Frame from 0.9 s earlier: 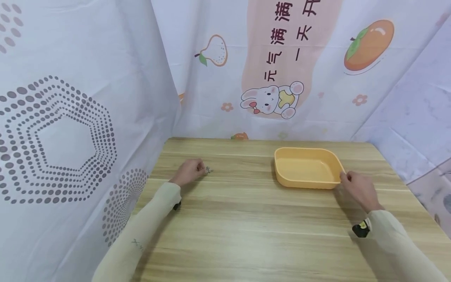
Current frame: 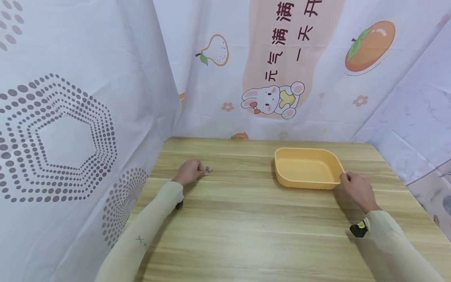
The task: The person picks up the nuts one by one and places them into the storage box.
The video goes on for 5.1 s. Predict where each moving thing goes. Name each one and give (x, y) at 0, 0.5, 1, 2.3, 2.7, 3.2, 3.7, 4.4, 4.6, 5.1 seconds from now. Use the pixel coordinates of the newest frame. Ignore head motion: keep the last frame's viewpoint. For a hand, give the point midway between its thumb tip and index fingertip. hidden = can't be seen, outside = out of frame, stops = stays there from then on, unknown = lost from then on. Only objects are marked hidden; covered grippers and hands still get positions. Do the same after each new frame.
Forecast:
small metal nut: (206, 172) (206, 172) (206, 171) (216, 165) (217, 166) (216, 166) (217, 166) (222, 165) (224, 165) (230, 164)
left hand: (202, 175) (199, 176) (199, 176) (214, 166) (215, 166) (215, 166) (215, 166) (220, 165) (222, 165) (227, 165)

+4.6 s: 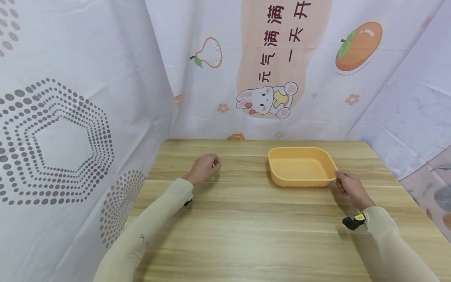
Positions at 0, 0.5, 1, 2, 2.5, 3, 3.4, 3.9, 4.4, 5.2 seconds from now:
small metal nut: (220, 165) (226, 164) (231, 163) (244, 165) (250, 165) (256, 165) (261, 166) (267, 167) (273, 168) (278, 173)
left hand: (218, 166) (224, 165) (230, 164) (243, 166) (249, 166) (254, 167) (259, 167) (265, 168) (271, 169) (276, 174)

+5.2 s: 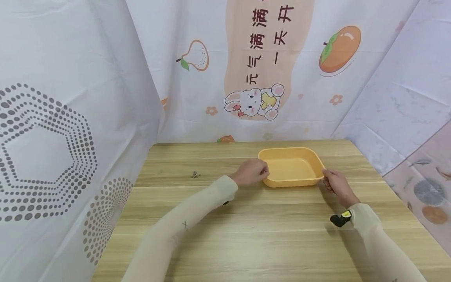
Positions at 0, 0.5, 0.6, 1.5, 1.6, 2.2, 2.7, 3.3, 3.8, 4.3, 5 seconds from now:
small metal nut: (268, 174) (269, 175) (268, 175) (279, 172) stops
left hand: (266, 175) (266, 176) (267, 176) (263, 174) (259, 173) (234, 170) (210, 169) (192, 172) (189, 177) stops

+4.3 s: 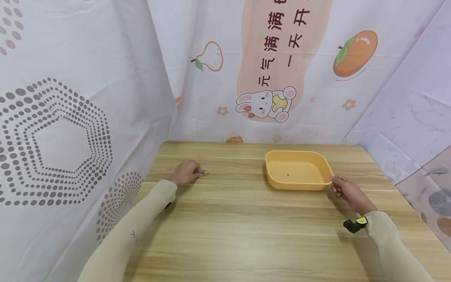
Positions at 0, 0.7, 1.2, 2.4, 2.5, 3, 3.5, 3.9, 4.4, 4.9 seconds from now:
small metal nut: (201, 175) (199, 174) (199, 174) (202, 171) (202, 171) (204, 170) (206, 170) (207, 170) (210, 169) (214, 169)
left hand: (198, 176) (196, 174) (196, 174) (198, 171) (198, 171) (200, 170) (203, 170) (205, 169) (207, 170) (211, 169)

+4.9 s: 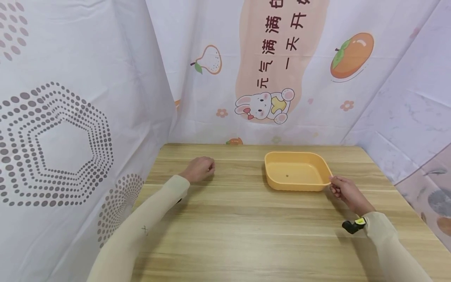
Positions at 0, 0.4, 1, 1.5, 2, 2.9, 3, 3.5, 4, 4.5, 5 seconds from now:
small metal nut: (214, 170) (216, 170) (219, 168) (224, 167) (228, 167) (240, 165) (242, 165) (247, 165) (253, 165) (261, 165) (268, 168)
left hand: (211, 171) (213, 171) (216, 170) (220, 168) (225, 167) (238, 165) (239, 165) (245, 166) (250, 166) (259, 165) (266, 168)

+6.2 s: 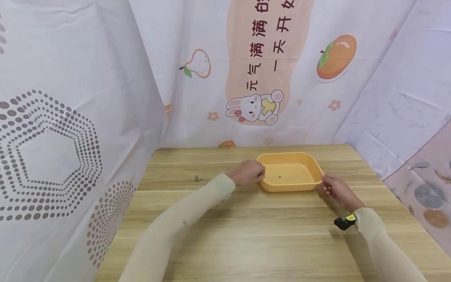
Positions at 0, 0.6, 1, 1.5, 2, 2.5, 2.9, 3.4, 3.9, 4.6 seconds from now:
small metal nut: (264, 175) (289, 179) stops
left hand: (261, 177) (261, 177) (255, 175) (239, 174) (218, 171) (197, 173) (191, 175) (192, 179) stops

